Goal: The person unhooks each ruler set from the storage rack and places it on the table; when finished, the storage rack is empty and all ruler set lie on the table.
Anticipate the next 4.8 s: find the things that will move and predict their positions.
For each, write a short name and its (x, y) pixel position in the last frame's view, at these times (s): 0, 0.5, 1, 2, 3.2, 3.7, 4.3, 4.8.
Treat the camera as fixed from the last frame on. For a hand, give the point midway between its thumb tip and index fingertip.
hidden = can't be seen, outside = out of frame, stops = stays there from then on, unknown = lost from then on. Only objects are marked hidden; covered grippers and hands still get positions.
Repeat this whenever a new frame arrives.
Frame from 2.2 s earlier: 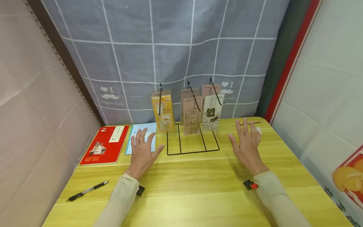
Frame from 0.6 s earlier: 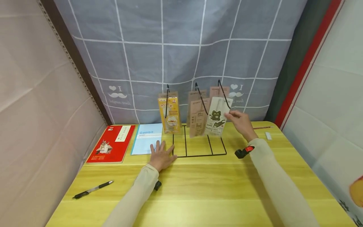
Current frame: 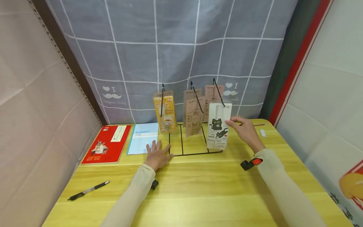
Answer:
white cat-print ruler set: (219, 126) (224, 134) (257, 149) (270, 165) (260, 170) stops
pink 20 cm ruler set: (213, 98) (213, 98) (213, 98) (213, 98) (213, 98) (213, 98) (204, 101) (206, 106)
right hand: (227, 122) (232, 130) (264, 142) (274, 157) (262, 129) (228, 109) (220, 99) (222, 102)

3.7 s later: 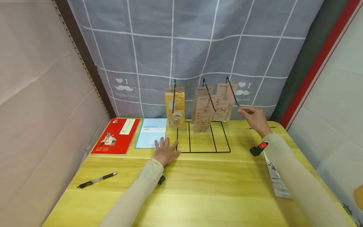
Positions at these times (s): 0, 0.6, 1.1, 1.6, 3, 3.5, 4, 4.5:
pink 20 cm ruler set: (225, 102) (224, 101) (226, 107) (227, 113) (232, 129) (234, 134) (241, 138) (258, 151)
right hand: (240, 109) (233, 98) (234, 102) (236, 107) (241, 121) (243, 126) (250, 131) (268, 142)

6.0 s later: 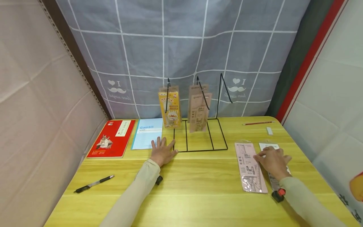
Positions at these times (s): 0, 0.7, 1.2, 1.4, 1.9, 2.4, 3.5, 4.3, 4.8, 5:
pink 20 cm ruler set: (200, 113) (200, 113) (200, 113) (200, 113) (199, 112) (202, 119) (206, 132) (211, 145) (225, 164) (228, 168)
right hand: (258, 158) (245, 122) (219, 108) (213, 105) (208, 105) (210, 111) (214, 124) (220, 137) (233, 153) (235, 156)

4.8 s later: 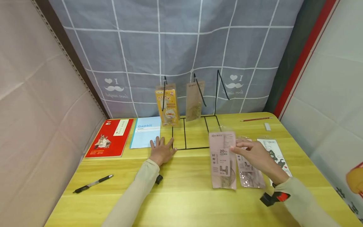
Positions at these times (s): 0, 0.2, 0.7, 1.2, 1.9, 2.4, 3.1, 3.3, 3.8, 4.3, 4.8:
pink 20 cm ruler set: (223, 160) (226, 164) (229, 180) (228, 183) (224, 185) stops
right hand: (231, 149) (233, 152) (232, 164) (232, 168) (234, 166) (225, 131) (208, 100) (206, 95) (200, 92) (200, 96) (204, 99)

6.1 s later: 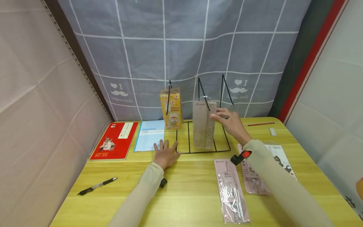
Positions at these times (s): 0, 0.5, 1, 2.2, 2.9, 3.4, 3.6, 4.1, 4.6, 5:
pale translucent ruler set: (204, 124) (207, 132) (210, 139) (201, 183) (202, 190) stops
right hand: (213, 115) (215, 123) (218, 130) (208, 168) (208, 173) (207, 173) (208, 172) (228, 145) (226, 144) (225, 145)

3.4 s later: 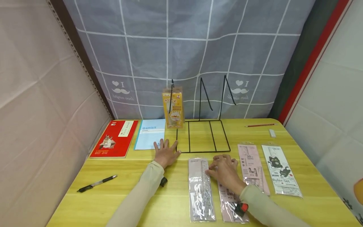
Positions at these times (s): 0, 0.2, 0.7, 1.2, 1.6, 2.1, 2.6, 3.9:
yellow duck ruler set: (173, 111) (173, 111) (173, 111) (173, 111) (173, 111) (173, 111) (173, 111) (175, 119)
left hand: (178, 147) (178, 147) (178, 146) (179, 146) (179, 147) (173, 136) (166, 113) (168, 123)
right hand: (207, 173) (208, 171) (229, 145) (226, 144) stops

